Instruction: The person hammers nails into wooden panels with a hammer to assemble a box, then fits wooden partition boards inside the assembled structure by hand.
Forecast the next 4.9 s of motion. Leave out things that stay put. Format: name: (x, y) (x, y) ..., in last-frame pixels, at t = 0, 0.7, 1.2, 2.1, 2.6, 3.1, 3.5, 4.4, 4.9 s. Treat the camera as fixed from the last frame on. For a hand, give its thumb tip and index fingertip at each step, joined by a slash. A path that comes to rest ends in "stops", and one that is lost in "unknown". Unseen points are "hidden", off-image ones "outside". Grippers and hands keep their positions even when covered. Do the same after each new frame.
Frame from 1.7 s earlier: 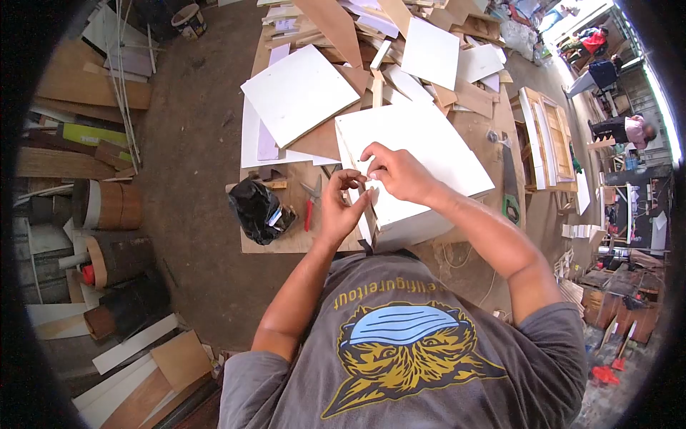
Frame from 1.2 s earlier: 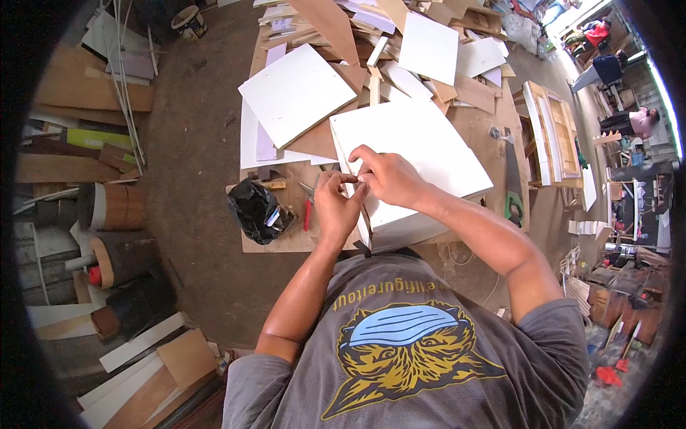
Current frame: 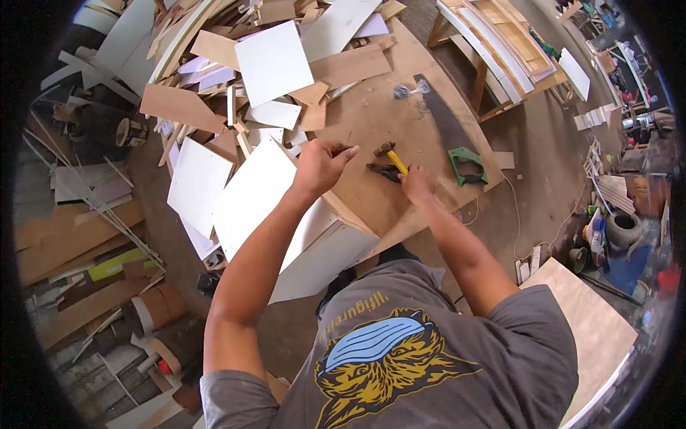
yellow-handled hammer: (399, 163) (267, 190) (236, 257) (215, 261) (220, 247) (226, 245) (233, 254) stops
small metal nail: (349, 145) (226, 258) (231, 264) (230, 265) (229, 265) (230, 262) (232, 264) stops
left hand: (356, 153)/(348, 151) (230, 264)/(229, 259) (233, 269)/(230, 261) (234, 269)/(231, 266) (230, 271)/(227, 270) (233, 270)/(229, 267) stops
right hand: (401, 176)/(411, 169) (284, 206)/(286, 190) (244, 270)/(251, 257) (225, 269)/(233, 261) (229, 259)/(238, 246) (230, 259)/(251, 247) (238, 266)/(251, 254) (238, 270)/(240, 257) (241, 267)/(245, 254)

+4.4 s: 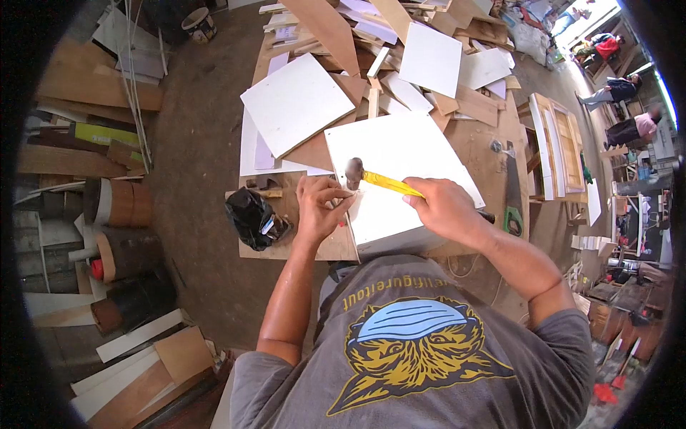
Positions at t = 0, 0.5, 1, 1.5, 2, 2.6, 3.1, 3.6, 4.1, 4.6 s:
yellow-handled hammer: (397, 187) (398, 183) (393, 187) (390, 187) (395, 187) (387, 192) (385, 190) (386, 190) (383, 191) (380, 186)
left hand: (350, 201)/(347, 196) (347, 204)/(346, 197) (357, 222)/(349, 197) (358, 223)/(349, 197) (358, 226)/(348, 197) (354, 226)/(345, 196) (353, 228)/(345, 196) (352, 225)/(345, 195) stops

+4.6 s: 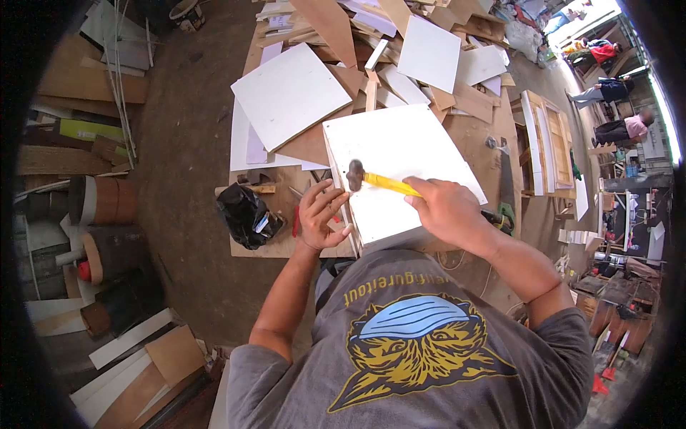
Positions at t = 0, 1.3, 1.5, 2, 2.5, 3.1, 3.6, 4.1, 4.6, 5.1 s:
yellow-handled hammer: (394, 186) (519, 196) (520, 195) (488, 194) (490, 194) (490, 194) (490, 194) (504, 188) (486, 185) (444, 177)
small metal nail: hidden hidden hidden hidden hidden (477, 195) (493, 195) (517, 210) (478, 215) (438, 208)
left hand: (351, 226)/(347, 192) (457, 214)/(443, 175) (500, 201)/(485, 177) (484, 189)/(474, 188) (458, 190)/(450, 193) (481, 199)/(477, 193) (495, 195)/(490, 191) (517, 213)/(513, 207) (477, 221)/(474, 212) (438, 213)/(429, 205)
right hand: (411, 200)/(410, 185) (506, 208)/(504, 208) (507, 204)/(505, 203) (477, 200)/(477, 196) (456, 211)/(456, 208) (479, 194)/(476, 195) (476, 203)/(482, 197) (501, 204)/(499, 208) (481, 214)/(479, 209) (457, 210)/(456, 197)

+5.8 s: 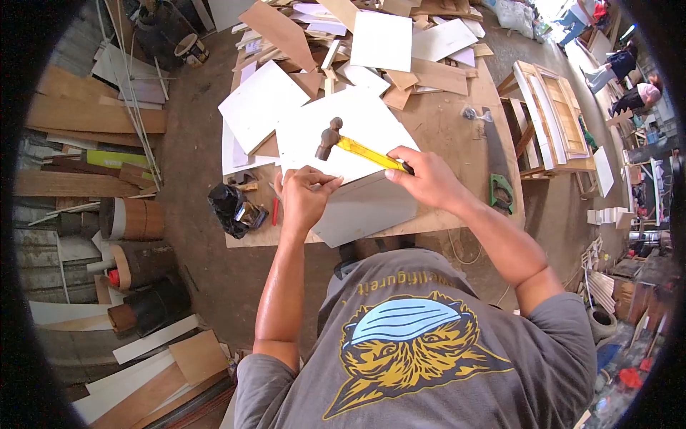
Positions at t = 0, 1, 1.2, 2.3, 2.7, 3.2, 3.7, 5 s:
left hand: (339, 182)/(332, 179) (340, 186)/(332, 185) (341, 185)/(334, 184) (337, 198)/(331, 184) stops
right hand: (389, 173)/(390, 162) (403, 174)/(396, 157) (405, 170)/(397, 154) (401, 175)/(393, 157) (401, 174)/(391, 155) (401, 169)/(393, 148) (398, 165)/(389, 150) (401, 178)/(392, 162)

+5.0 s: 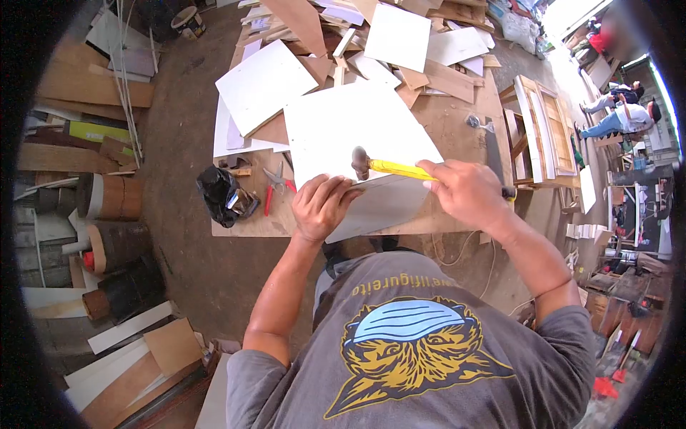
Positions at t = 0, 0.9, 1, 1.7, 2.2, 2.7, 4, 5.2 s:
yellow-handled hammer: (405, 171) (427, 169) (436, 169) (449, 180) (439, 188) (435, 218) stops
left hand: (354, 191)/(347, 183) (357, 196)/(354, 177) (368, 197)/(365, 173) (467, 205)/(455, 190) (447, 210)/(430, 201) (385, 253)/(385, 228) (216, 225)/(218, 214) (211, 227)/(215, 217)
right hand: (431, 185)/(422, 166) (438, 193)/(441, 177) (441, 194)/(443, 180) (447, 192)/(445, 188) (441, 199)/(446, 190) (387, 229)/(390, 224) (223, 203)/(226, 204) (230, 204)/(232, 204)

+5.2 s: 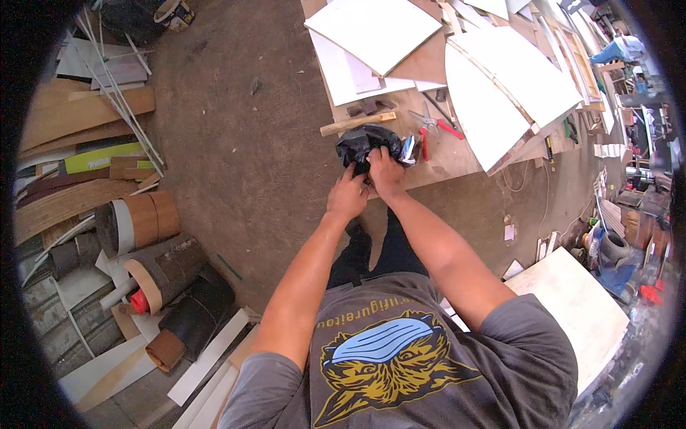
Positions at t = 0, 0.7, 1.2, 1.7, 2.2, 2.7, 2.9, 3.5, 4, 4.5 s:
yellow-handled hammer: (549, 147) (549, 147) (549, 147) (549, 147) (549, 147) (549, 147) (549, 147) (549, 147) (549, 147) (547, 119)
bunch of small nails: hidden (370, 151) (451, 144) (567, 172) (573, 142) (545, 113) (540, 108) (548, 111) (548, 122) (572, 128)
left hand: (366, 190)/(363, 176) (367, 156)/(366, 155) (452, 142)/(448, 149) (570, 165)/(563, 171) (573, 137)/(571, 145) (546, 107)/(546, 115) (540, 104)/(541, 111) (549, 107)/(550, 112) (556, 125)/(551, 121) (573, 128)/(568, 126)
right hand: (372, 158)/(374, 158) (372, 147)/(373, 148) (451, 144)/(444, 148) (570, 169)/(567, 172) (575, 141)/(574, 144) (551, 109)/(550, 111) (547, 103)/(544, 103) (550, 111)/(547, 113) (546, 119)/(543, 123) (542, 130)/(543, 128)

